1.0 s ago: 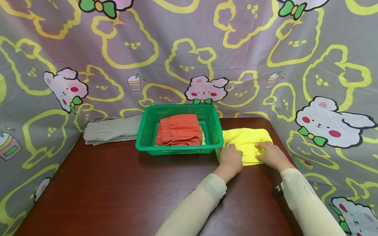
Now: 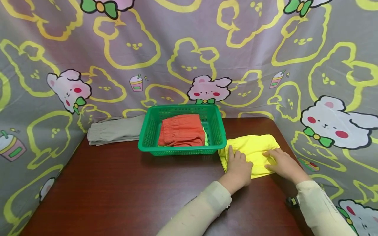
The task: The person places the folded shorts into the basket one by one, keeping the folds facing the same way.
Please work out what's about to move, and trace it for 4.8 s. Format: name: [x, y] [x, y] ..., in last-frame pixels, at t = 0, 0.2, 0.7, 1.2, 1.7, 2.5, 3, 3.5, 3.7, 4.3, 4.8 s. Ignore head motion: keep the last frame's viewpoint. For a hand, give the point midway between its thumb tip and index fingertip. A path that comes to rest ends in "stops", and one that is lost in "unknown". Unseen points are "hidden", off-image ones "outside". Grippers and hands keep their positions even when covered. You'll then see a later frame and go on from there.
folded yellow shorts: [250, 155] [250, 157] [251, 161] [249, 165] [248, 166] [239, 170] [236, 170] [230, 171] [229, 171] [223, 172] [220, 173]
left hand: [251, 173] [249, 174] [249, 179] [250, 184] [249, 184] [236, 186] [234, 188] [225, 188] [222, 188] [216, 188] [211, 188]
right hand: [264, 161] [265, 162] [266, 167] [267, 171] [265, 172] [254, 175] [252, 175] [246, 177] [244, 178] [238, 180] [234, 181]

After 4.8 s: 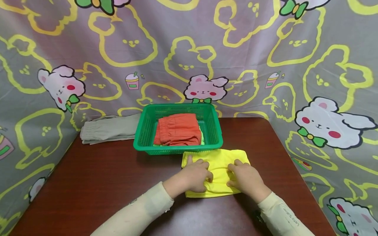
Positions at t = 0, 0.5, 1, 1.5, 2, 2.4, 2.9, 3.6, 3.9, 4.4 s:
folded yellow shorts: [216, 172] [211, 173] [207, 174] [202, 174] [197, 175] [193, 175] [189, 175] [184, 174] [182, 174] [178, 174]
left hand: [208, 188] [201, 188] [196, 189] [190, 189] [185, 189] [181, 189] [176, 189] [171, 189] [169, 189] [165, 189]
right hand: [230, 180] [224, 182] [219, 183] [214, 184] [209, 185] [205, 184] [200, 185] [195, 184] [193, 184] [189, 184]

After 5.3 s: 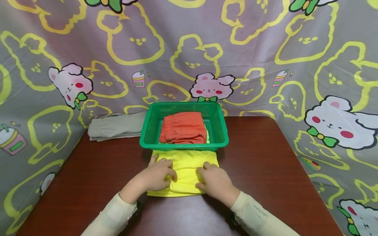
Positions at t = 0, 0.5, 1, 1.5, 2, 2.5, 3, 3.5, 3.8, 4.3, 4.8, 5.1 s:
left hand: [170, 182] [170, 182] [171, 166] [161, 165] [154, 166] [157, 166] [158, 161] [159, 164] [161, 165] [160, 165] [162, 168] [162, 168]
right hand: [199, 183] [201, 176] [204, 172] [209, 167] [213, 163] [215, 164] [213, 168] [213, 165] [213, 168] stops

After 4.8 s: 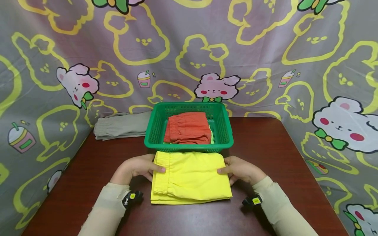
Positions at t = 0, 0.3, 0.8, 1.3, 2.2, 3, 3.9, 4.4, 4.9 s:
folded yellow shorts: [191, 177] [191, 177] [191, 176] [191, 176] [192, 163] [191, 140] [190, 125] [189, 121] [190, 121]
left hand: [166, 168] [166, 168] [163, 167] [162, 166] [161, 149] [160, 126] [164, 115] [161, 109] [161, 110]
right hand: [216, 170] [217, 170] [219, 170] [220, 169] [223, 158] [221, 136] [217, 121] [215, 117] [214, 117]

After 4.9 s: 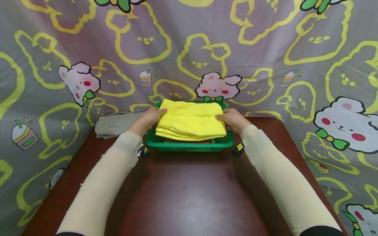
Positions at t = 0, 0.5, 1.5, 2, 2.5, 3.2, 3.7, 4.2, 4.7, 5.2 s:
left hand: [162, 109] [162, 111] [164, 118] [164, 123] [164, 126] [164, 125] [162, 129] [160, 124] [162, 124] [165, 121]
right hand: [216, 117] [215, 117] [216, 118] [217, 123] [216, 124] [215, 118] [213, 122] [211, 124] [208, 125] [198, 126]

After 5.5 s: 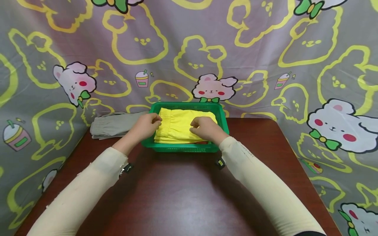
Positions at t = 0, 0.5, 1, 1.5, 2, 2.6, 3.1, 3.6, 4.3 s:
left hand: [161, 121] [151, 120] [136, 121] [128, 125] [125, 124] [130, 128] [131, 130] [130, 133] [127, 138]
right hand: [190, 128] [184, 132] [172, 138] [158, 153] [154, 161] [156, 163] [155, 165] [158, 171] [152, 174]

